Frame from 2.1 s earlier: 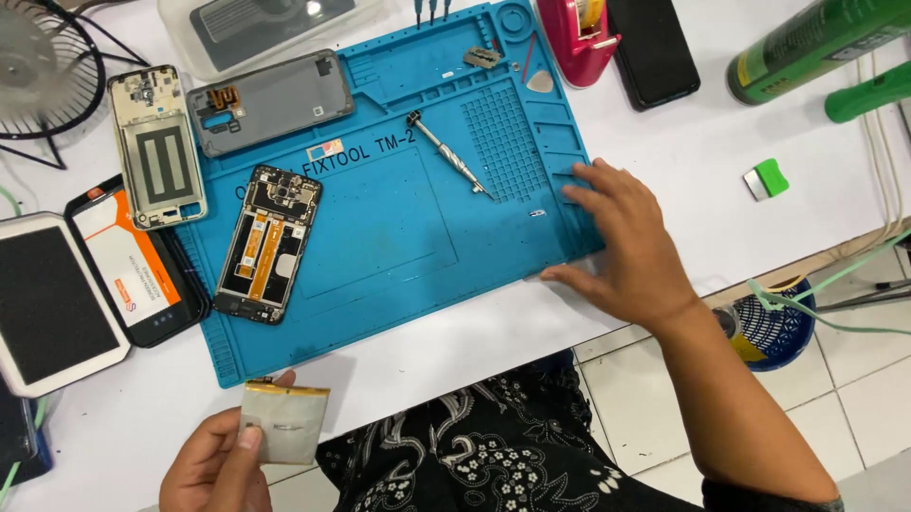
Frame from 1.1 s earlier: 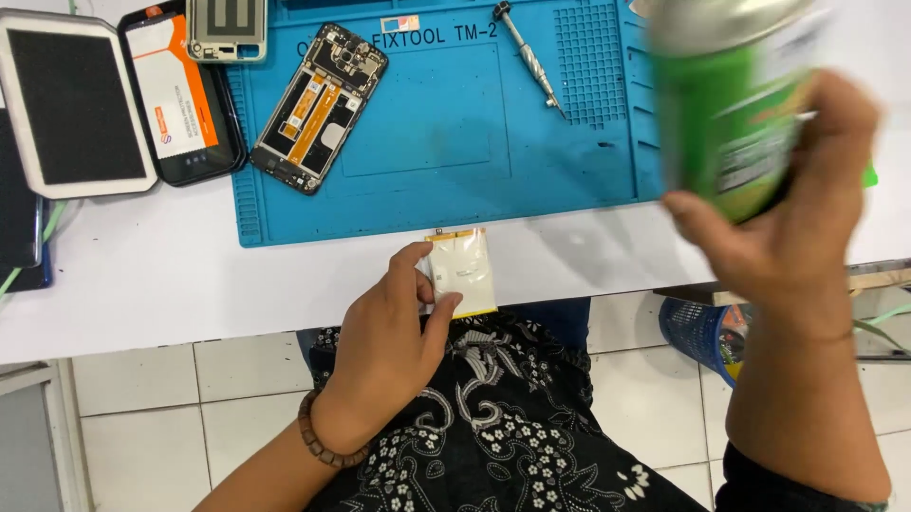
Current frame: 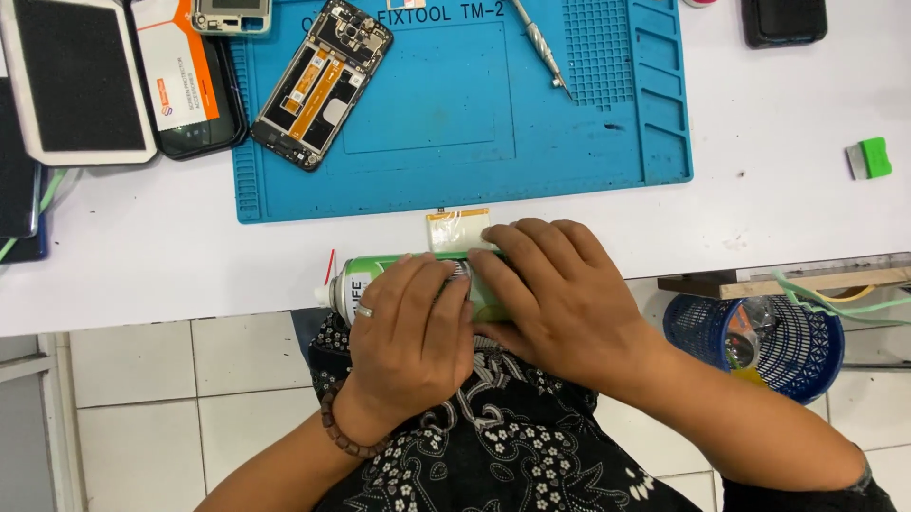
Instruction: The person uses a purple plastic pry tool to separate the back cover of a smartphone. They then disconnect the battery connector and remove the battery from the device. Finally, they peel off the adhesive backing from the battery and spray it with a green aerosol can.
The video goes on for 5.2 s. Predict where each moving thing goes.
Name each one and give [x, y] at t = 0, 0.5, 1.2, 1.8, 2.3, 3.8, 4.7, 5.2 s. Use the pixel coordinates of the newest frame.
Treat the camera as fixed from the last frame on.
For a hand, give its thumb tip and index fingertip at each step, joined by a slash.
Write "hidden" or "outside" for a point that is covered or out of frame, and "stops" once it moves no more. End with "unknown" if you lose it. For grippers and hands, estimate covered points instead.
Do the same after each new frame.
white phone battery with yellow edges: [461, 239] [461, 239] [461, 239] [461, 239] [461, 239] [461, 239] [479, 236] [422, 216]
green aerosol can: [434, 289] [432, 260] [443, 254] [447, 254] [441, 209] [444, 276] outside [891, 3]
left hand: [464, 302]/[461, 282] [457, 275]/[452, 249] [459, 253]/[438, 256] [464, 287]/[455, 278] [459, 191]/[422, 226] [468, 320]/[441, 304] [513, 276]/[447, 219] [408, 266]/[430, 232]
right hand: [466, 321]/[477, 253] [469, 316]/[485, 241] [492, 277]/[496, 244] [503, 301]/[503, 272] [500, 191]/[514, 219] [498, 314]/[504, 279] [898, 29]/outside outside

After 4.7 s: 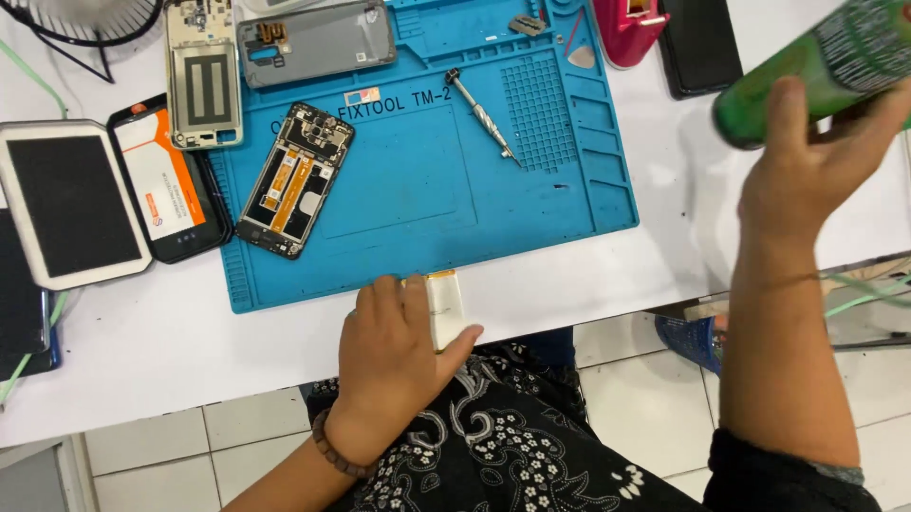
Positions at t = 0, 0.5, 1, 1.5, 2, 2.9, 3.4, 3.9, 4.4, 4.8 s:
white phone battery with yellow edges: [441, 309] [383, 307] [413, 214] [381, 198] stops
green aerosol can: [826, 68] [779, 62] [762, 67] stops
opened black smartphone with orange flex cables: [296, 181] [296, 181] [296, 181] [304, 172] [331, 135] [396, 162] [393, 162] [399, 169] [389, 167] [387, 163]
left hand: [482, 331]/[416, 287] [383, 340]/[399, 305] [431, 213]/[427, 207] [336, 212]/[261, 147] [343, 157]/[318, 133] [386, 184]/[399, 125] [397, 189]/[398, 124] [397, 188]/[402, 128] [379, 178]/[388, 121] [381, 181]/[378, 117]
right hand: [786, 84]/[881, 63] [815, 40]/[828, 47] unknown

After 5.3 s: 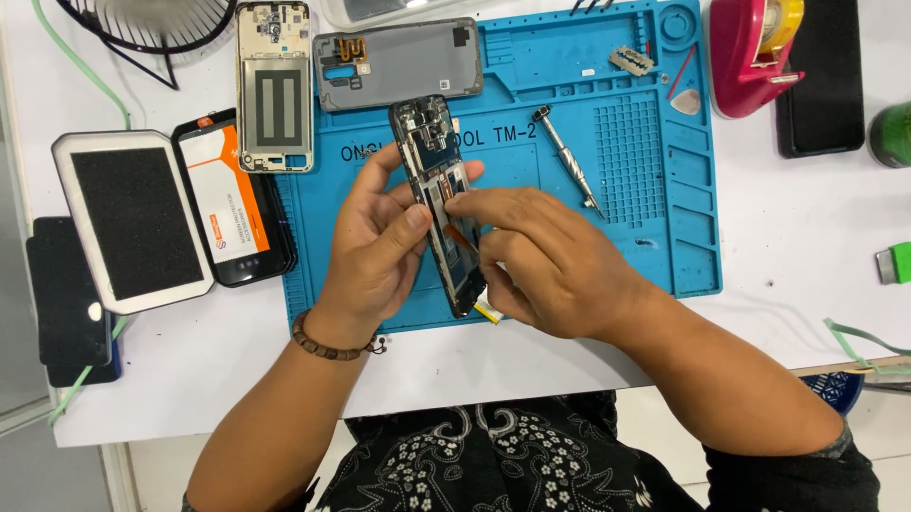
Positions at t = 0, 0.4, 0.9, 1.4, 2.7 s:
opened black smartphone with orange flex cables: [441, 206] [449, 207] [445, 205] [395, 180] [423, 178]
left hand: [426, 209]/[430, 147] [433, 216]/[442, 150] [427, 213]/[448, 158] [382, 195]/[382, 125] [440, 219]/[398, 129]
right hand: [492, 245]/[496, 259] [508, 263]/[519, 274] [520, 275]/[519, 282] [531, 221]/[534, 200] [480, 260]/[469, 232]

